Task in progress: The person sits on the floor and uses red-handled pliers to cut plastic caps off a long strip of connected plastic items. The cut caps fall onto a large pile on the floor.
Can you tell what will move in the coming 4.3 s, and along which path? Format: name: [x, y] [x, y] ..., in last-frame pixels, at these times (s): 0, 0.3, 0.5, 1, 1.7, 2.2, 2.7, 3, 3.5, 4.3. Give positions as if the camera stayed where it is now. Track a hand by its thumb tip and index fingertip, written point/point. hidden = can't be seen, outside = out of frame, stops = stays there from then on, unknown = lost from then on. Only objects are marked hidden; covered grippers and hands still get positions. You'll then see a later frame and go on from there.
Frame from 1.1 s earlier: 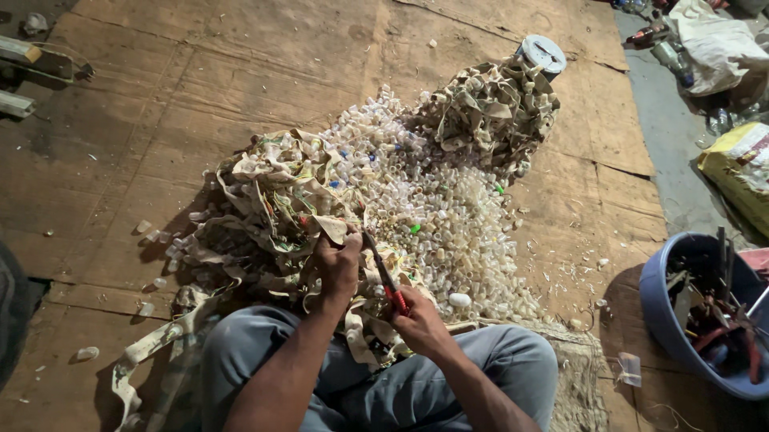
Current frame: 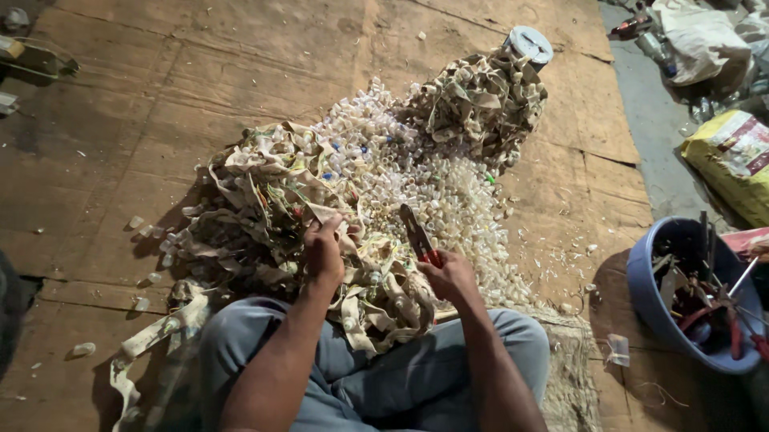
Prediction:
red-handled pliers: [422, 244] [430, 247] [422, 257] [427, 270] stops
long tangled beige strip with plastic caps: [327, 220] [341, 221] [353, 232] [332, 244] [287, 245] [312, 233] [353, 238] [355, 234] [356, 238] [328, 242]
left hand: [338, 218]/[342, 215] [327, 211]/[345, 211] [335, 234]/[363, 234] [344, 254]/[350, 253] [301, 271]/[300, 259] [306, 241]/[326, 244] [363, 246]/[360, 254] [366, 246]/[367, 254] [363, 242]/[365, 254] [310, 221]/[328, 210]
right hand: [419, 261]/[423, 259] [429, 264]/[431, 262] [425, 252]/[435, 240] [404, 299]/[401, 279] [310, 199]/[303, 180] [365, 199]/[375, 176] [375, 232]/[376, 246] [377, 230]/[376, 232] [377, 235]/[376, 229] [353, 277]/[354, 265]

